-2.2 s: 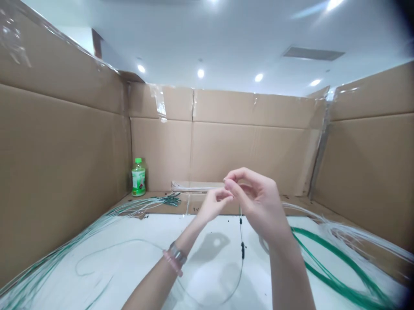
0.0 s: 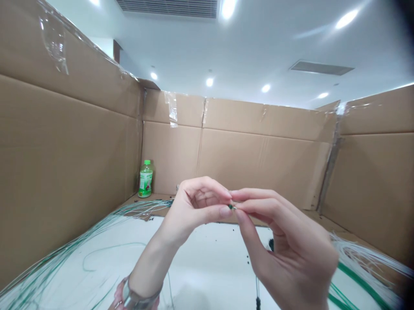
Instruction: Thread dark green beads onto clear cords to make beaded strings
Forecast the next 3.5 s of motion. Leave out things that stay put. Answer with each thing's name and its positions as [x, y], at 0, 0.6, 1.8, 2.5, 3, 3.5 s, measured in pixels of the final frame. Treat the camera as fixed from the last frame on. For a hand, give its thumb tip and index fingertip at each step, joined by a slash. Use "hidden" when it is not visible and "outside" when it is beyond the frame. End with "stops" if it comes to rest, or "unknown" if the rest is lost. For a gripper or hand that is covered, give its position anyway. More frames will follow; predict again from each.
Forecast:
left hand: [230, 213]/[226, 199] [225, 206]/[232, 202] stops

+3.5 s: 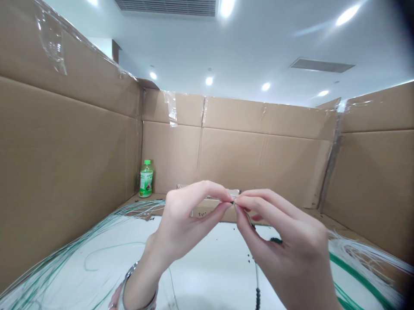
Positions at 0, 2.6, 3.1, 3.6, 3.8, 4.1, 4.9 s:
thin cord strung with dark green beads: [258, 298] hidden hidden outside outside outside outside

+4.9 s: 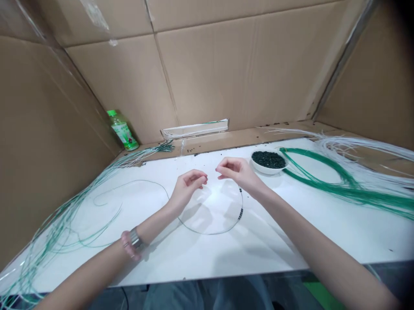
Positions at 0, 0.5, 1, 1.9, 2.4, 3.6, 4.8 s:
thin cord strung with dark green beads: [201, 233] [178, 270] [176, 270] [174, 272] [174, 272] [171, 274] [172, 275]
dark green bead: [206, 178] [200, 190] stops
left hand: [207, 177]/[207, 179] [199, 189]/[201, 190] [197, 189]/[200, 192] [198, 191]/[199, 197] [199, 190]/[199, 195] [200, 191]/[200, 192] [199, 192]/[200, 196]
right hand: [216, 170]/[219, 174] [203, 190]/[203, 195] [204, 193]/[203, 198] [205, 193]/[204, 199] [204, 193]/[204, 199] [200, 192]/[203, 199] [206, 193]/[203, 198]

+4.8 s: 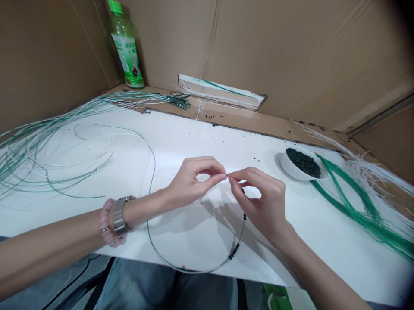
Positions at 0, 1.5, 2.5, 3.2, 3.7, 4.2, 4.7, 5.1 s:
thin cord strung with dark green beads: [175, 268] [173, 272] [172, 268] [207, 215] [218, 211] [210, 235] [193, 243] [193, 244]
left hand: [226, 176]/[226, 180] [225, 179]/[225, 183] [217, 172]/[219, 178] [249, 152]/[249, 149] [257, 158]/[256, 161] [234, 172]/[231, 174] [231, 182]/[226, 179] [232, 182]/[227, 180]
right hand: [235, 180]/[229, 184] [236, 182]/[230, 186] [232, 183]/[231, 186] [293, 142]/[288, 144] [292, 141]/[285, 147] [250, 169]/[248, 173] [242, 184]/[242, 187] [241, 185]/[239, 190]

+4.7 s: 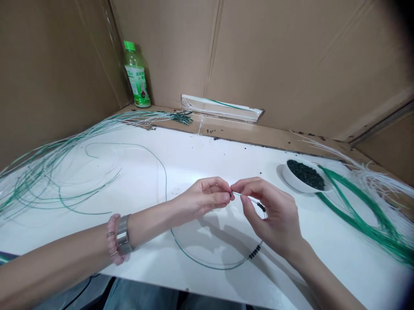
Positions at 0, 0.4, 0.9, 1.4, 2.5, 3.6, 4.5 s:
thin cord strung with dark green beads: [197, 262] [197, 263] [197, 261] [194, 267] [174, 294] [174, 293] [173, 298]
left hand: [233, 197]/[228, 193] [233, 196]/[229, 194] [233, 197]/[230, 195] [231, 195]/[233, 192] [228, 188]/[227, 192] [228, 191]/[228, 193] [230, 193]/[230, 196]

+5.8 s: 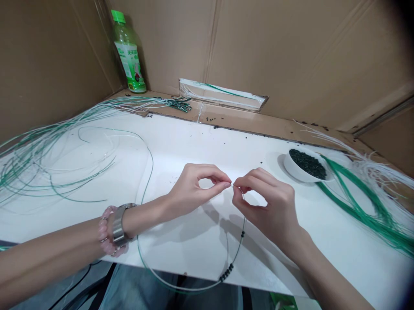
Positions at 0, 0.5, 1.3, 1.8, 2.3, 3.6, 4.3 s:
thin cord strung with dark green beads: [171, 285] [169, 280] [178, 264] [239, 191] [241, 200] [211, 221] [210, 226]
dark green bead: hidden hidden hidden hidden [263, 159] [235, 181] [234, 180]
left hand: [230, 185]/[231, 188] [227, 178]/[228, 182] [239, 163]/[234, 168] [260, 164]/[261, 161] [265, 162]/[259, 162] [234, 182]/[235, 178] [235, 182]/[233, 178]
right hand: [240, 185]/[237, 194] [230, 182]/[228, 182] [241, 166]/[236, 168] [349, 138]/[329, 144] [309, 143]/[303, 148] [244, 183]/[242, 186] [243, 182]/[241, 184]

